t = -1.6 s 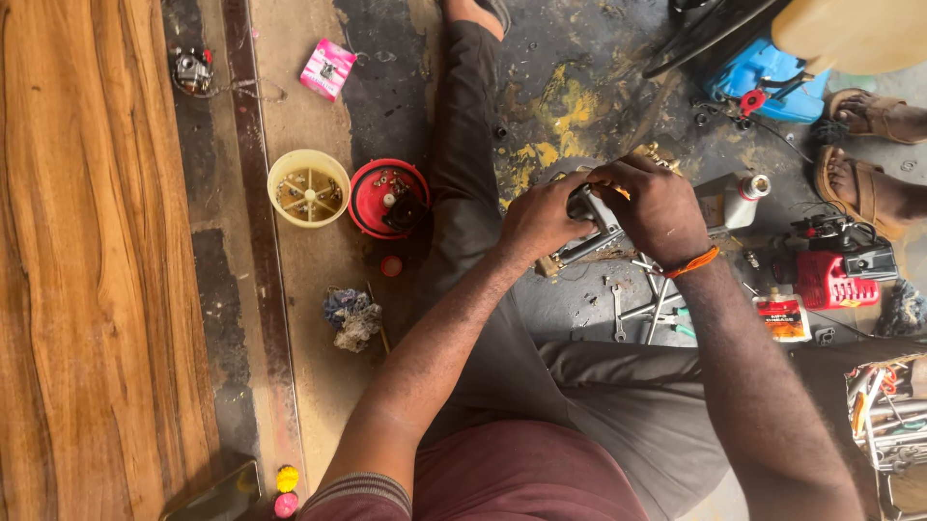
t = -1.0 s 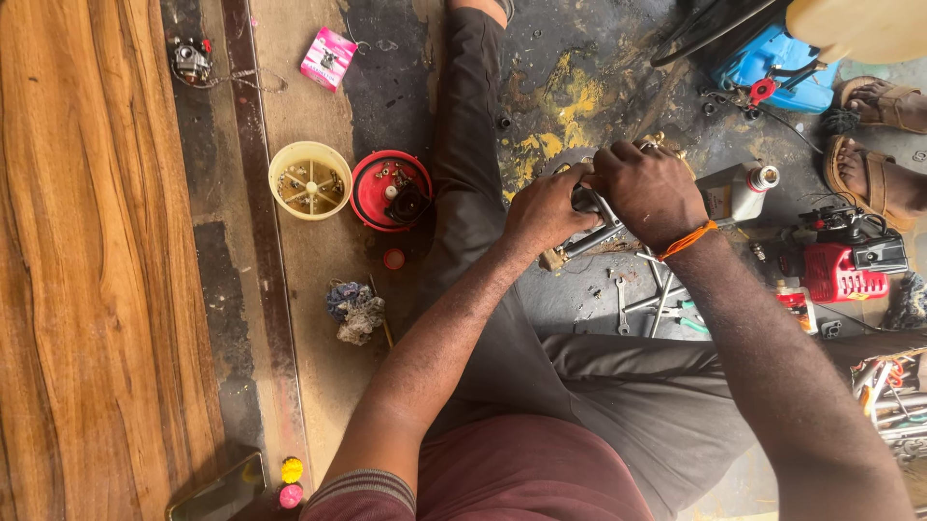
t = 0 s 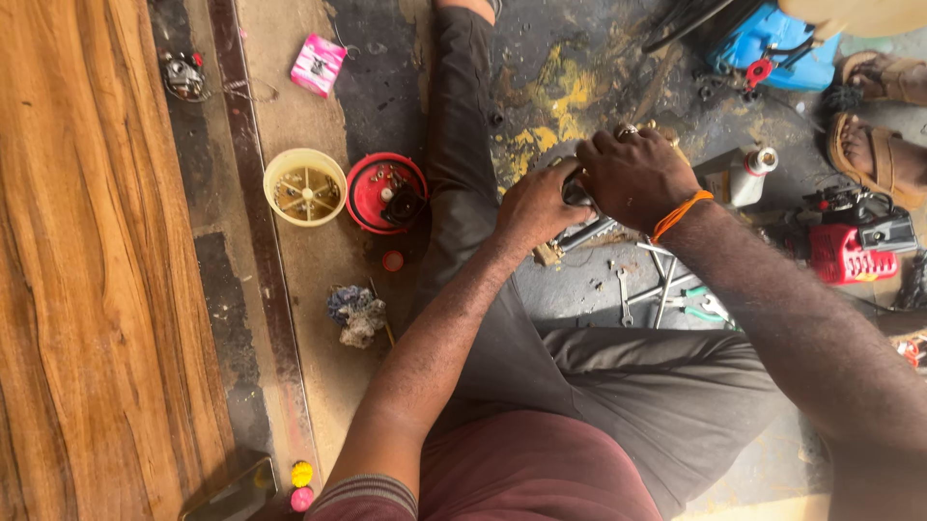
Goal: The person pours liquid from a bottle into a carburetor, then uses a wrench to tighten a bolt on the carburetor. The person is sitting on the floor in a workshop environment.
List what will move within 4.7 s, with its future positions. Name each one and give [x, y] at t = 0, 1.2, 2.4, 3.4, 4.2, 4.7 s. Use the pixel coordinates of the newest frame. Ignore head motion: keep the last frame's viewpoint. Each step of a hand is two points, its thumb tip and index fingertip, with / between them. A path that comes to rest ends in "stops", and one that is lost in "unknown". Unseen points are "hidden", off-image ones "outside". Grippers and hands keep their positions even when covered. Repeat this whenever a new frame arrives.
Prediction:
metal carburetor assembly with brass fittings and orange cap: [589, 210] [596, 207] [598, 208] [609, 190] stops
right hand: [587, 194]/[585, 171] [587, 193]/[595, 167] [585, 192]/[592, 164] [636, 190]/[658, 190] [638, 191]/[650, 185] [636, 191]/[650, 180]

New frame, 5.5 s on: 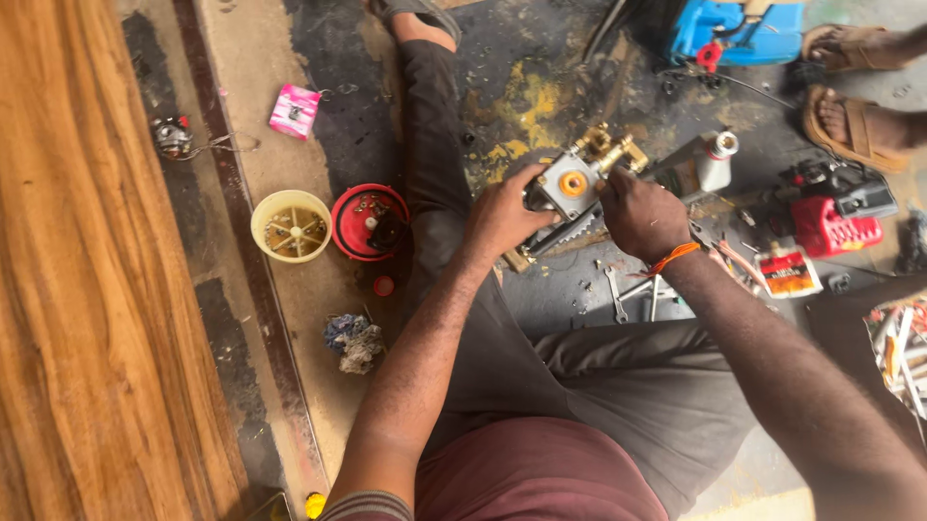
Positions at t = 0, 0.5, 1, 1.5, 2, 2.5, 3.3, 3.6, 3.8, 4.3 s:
right hand: [601, 184]/[616, 185] [579, 290]/[596, 274] [619, 234]/[618, 223] [580, 221]/[570, 203] [569, 214]/[590, 207] [557, 213]/[570, 188] [565, 217]/[592, 217] [564, 221]/[593, 218] [563, 210]/[566, 179] [570, 214]/[563, 182]

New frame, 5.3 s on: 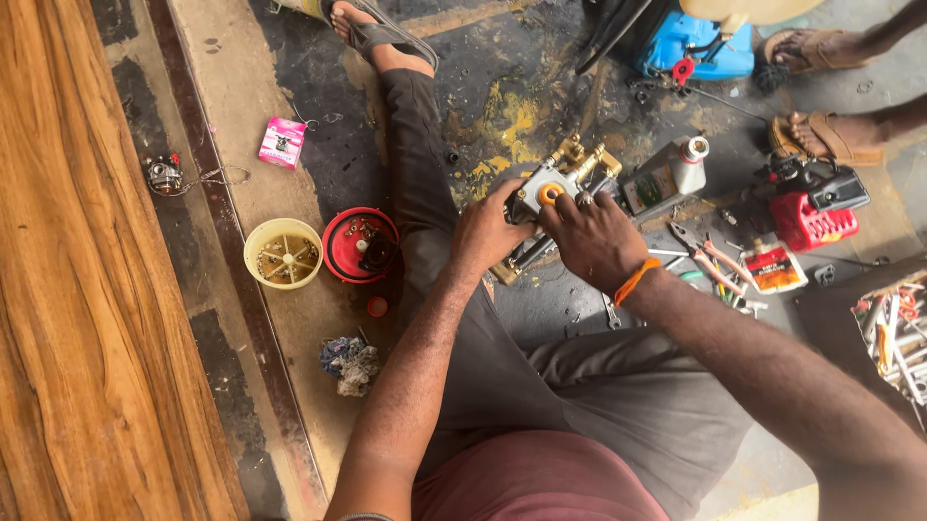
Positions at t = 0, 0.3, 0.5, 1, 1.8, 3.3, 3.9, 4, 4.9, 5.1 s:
left hand: [536, 227]/[525, 182] [537, 228]/[524, 184] [542, 230]/[519, 180] [539, 231]/[523, 183] [541, 233]/[522, 186] [546, 230]/[529, 182] [543, 230]/[527, 184] [543, 230]/[527, 183] [567, 232]/[523, 183] [565, 235]/[523, 185]
right hand: [558, 231]/[552, 212] [552, 226]/[554, 211] [590, 222]/[600, 221] [582, 269]/[593, 262] [584, 346]/[579, 345] [539, 162]/[561, 151] [543, 171]/[569, 164] [541, 169]/[557, 157] stops

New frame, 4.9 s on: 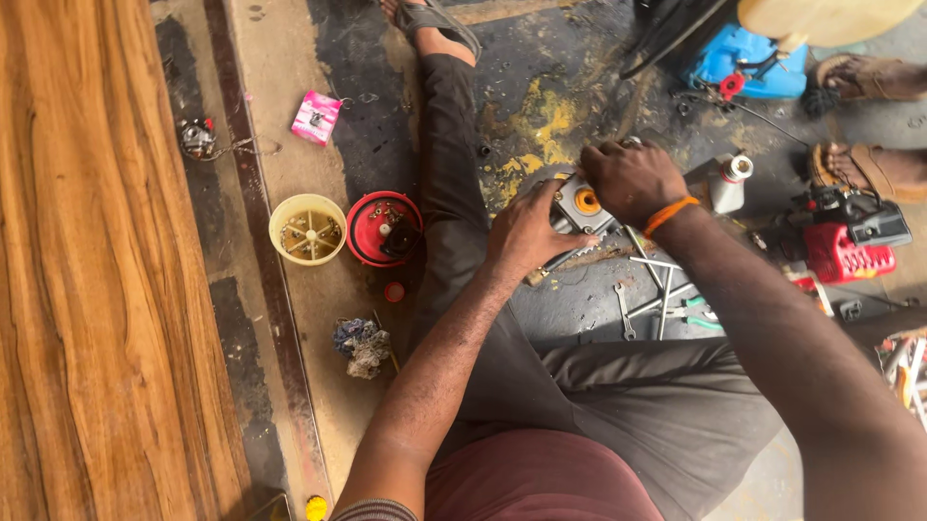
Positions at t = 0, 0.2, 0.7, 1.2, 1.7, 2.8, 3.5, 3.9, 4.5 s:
steel T-handle socket wrench: [668, 294] [668, 294] [668, 294] [668, 294] [668, 294] [649, 298] [805, 180] [754, 156] [729, 174]
right hand: [579, 168]/[594, 160] [575, 174]/[599, 162] [582, 172]/[603, 170] [583, 175]/[593, 161] [630, 179]/[652, 180] [637, 292]/[650, 292] outside/[894, 190] outside/[841, 153] [718, 142]/[697, 109]

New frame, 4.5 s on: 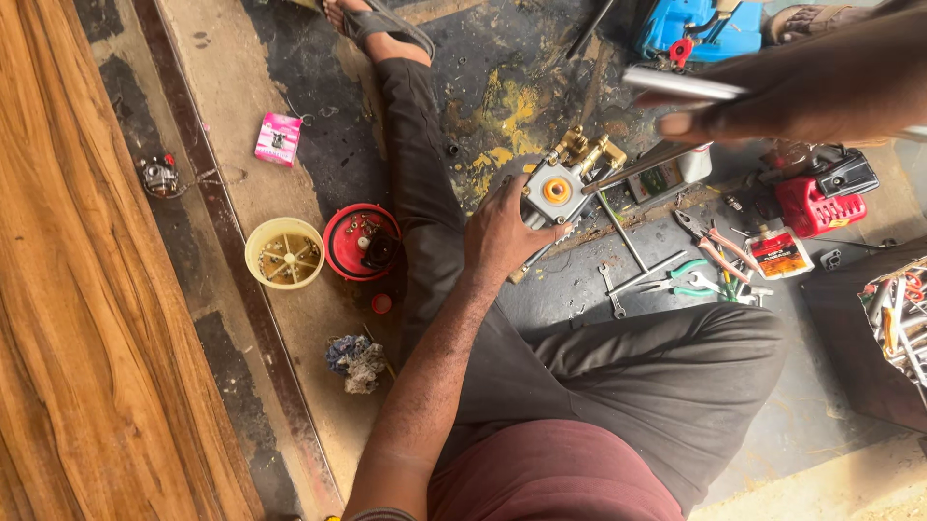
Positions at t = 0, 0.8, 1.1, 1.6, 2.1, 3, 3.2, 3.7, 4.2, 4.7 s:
steel T-handle socket wrench: [688, 148] [688, 128] [680, 130] [713, 100] [696, 119] [698, 115] [646, 104] [630, 105] [618, 99] [605, 94]
left hand: [566, 229]/[525, 177] [570, 230]/[526, 175] [571, 230]/[528, 178] [571, 227]/[527, 174] [572, 225]/[526, 173] [584, 227]/[534, 170] stops
right hand: [670, 119]/[647, 88] [710, 118]/[768, 77] [673, 135]/[652, 76] [729, 31]/[731, 8] [733, 27]/[764, 61] outside/[785, 70] outside/[716, 79] outside/[691, 79] [637, 83]/[630, 20] outside

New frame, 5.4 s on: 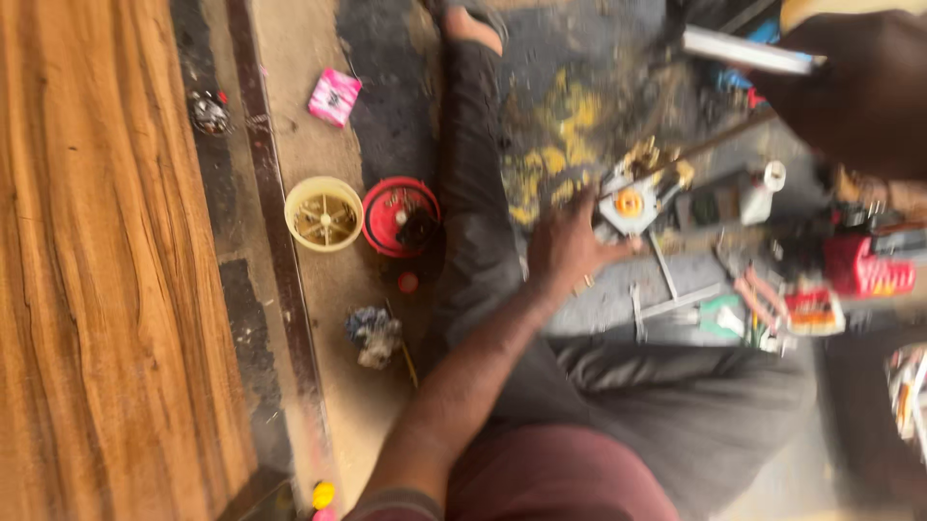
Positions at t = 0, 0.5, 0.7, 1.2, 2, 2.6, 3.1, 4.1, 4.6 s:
steel T-handle socket wrench: [731, 130] [740, 107] [737, 108] [731, 128] [749, 124] [732, 106] [731, 130] [801, 158] [815, 156]
left hand: [636, 252]/[590, 186] [632, 241]/[595, 186] [621, 242]/[595, 183] [640, 247]/[595, 188] [630, 246]/[595, 179] [619, 244]/[593, 179] stops
right hand: [757, 90]/[771, 78] [771, 24]/[763, 21] [748, 66]/[715, 35] [774, 22]/[790, 63] outside/[815, 108] [758, 78]/[752, 59] [718, 62]/[758, 76] outside/[895, 129] outside/[896, 128]

